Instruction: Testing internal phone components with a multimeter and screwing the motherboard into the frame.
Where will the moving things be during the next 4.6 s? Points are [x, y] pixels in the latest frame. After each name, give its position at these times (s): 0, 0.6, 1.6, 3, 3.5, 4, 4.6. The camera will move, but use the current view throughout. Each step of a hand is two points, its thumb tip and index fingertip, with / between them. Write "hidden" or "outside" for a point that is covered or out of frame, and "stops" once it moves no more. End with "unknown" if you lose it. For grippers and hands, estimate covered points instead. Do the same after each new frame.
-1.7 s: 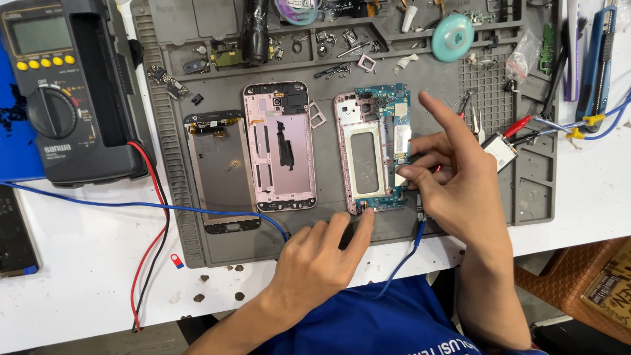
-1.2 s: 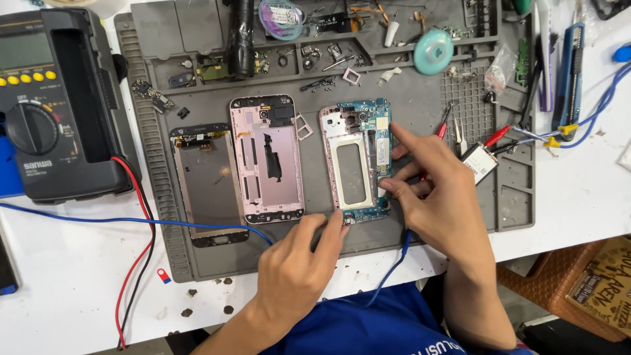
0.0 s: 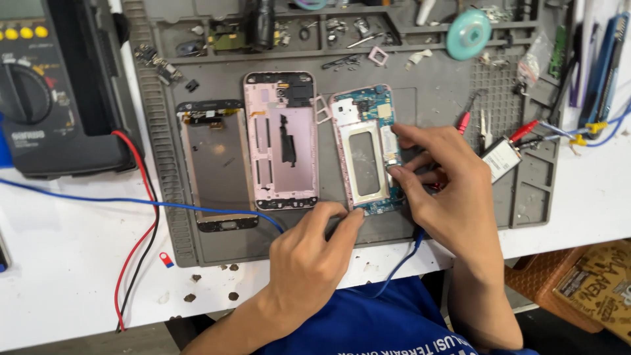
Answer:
blue phone motherboard: [388, 146] [392, 143] [393, 142] [392, 141] [388, 138] [389, 133] [386, 144]
left hand: [350, 208]/[358, 214] [346, 204]/[357, 212] [334, 207]/[347, 205] [341, 209]/[351, 211] [363, 208]/[354, 209] [369, 210]/[358, 210] [355, 212]/[356, 217]
right hand: [397, 168]/[395, 130] [387, 171]/[418, 113] [390, 180]/[415, 124] [388, 175]/[406, 123] [386, 168]/[406, 122] [403, 149]/[392, 145] [384, 126]/[385, 97]

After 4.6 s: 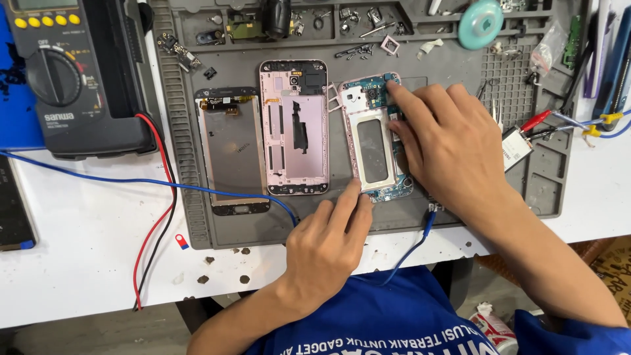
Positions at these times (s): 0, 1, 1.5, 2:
left hand: [361, 198]/[363, 204] [354, 196]/[365, 198] [363, 209]/[379, 196] [363, 207]/[397, 195]
right hand: [391, 115]/[393, 86] [416, 120]/[392, 109] [405, 142]/[402, 124] [518, 134]/[508, 132]

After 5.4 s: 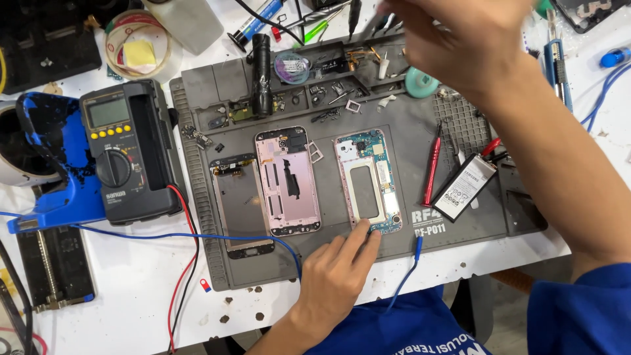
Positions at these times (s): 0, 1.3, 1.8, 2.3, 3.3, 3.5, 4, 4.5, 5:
gray precision screwdriver with red cap: hidden [435, 84] [432, 89] [439, 86] [388, 104] [388, 104] [390, 101] [396, 99] [402, 97]
left hand: [354, 235]/[371, 236] [361, 233]/[366, 216] [317, 114]/[316, 112] [297, 118]/[315, 110] [305, 114]/[318, 108] [306, 114]/[318, 109] [327, 109]/[321, 110] [315, 102]/[319, 108] [320, 107]/[320, 106]
right hand: outside/[389, 8] [418, 101]/[459, 52] [422, 106]/[448, 64] [403, 88]/[452, 63] [366, 114]/[411, 115] [367, 115]/[407, 108] [373, 111]/[415, 104] [376, 108]/[421, 105] [380, 107]/[426, 99]

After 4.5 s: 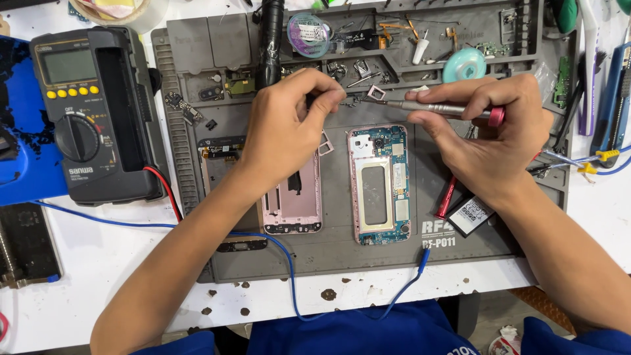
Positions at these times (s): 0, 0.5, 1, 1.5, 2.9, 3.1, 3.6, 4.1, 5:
gray precision screwdriver with red cap: [441, 108] [447, 107] [457, 110] [473, 121] [517, 162] [511, 157] [502, 161] [489, 158] [490, 166]
left hand: [336, 94]/[340, 102] [341, 102]/[341, 100] [329, 100]/[337, 94] [328, 110]/[336, 118] [392, 141]/[392, 160] [392, 144]/[391, 163] [391, 144]/[391, 162] [391, 141]/[388, 160] [386, 135]/[386, 157]
right hand: [412, 115]/[470, 122] [417, 114]/[478, 115] [428, 115]/[489, 124] [449, 121]/[507, 126] [486, 167]/[613, 153] [480, 161]/[595, 149] [474, 171]/[583, 148] [469, 166]/[570, 146] [462, 158]/[609, 163]

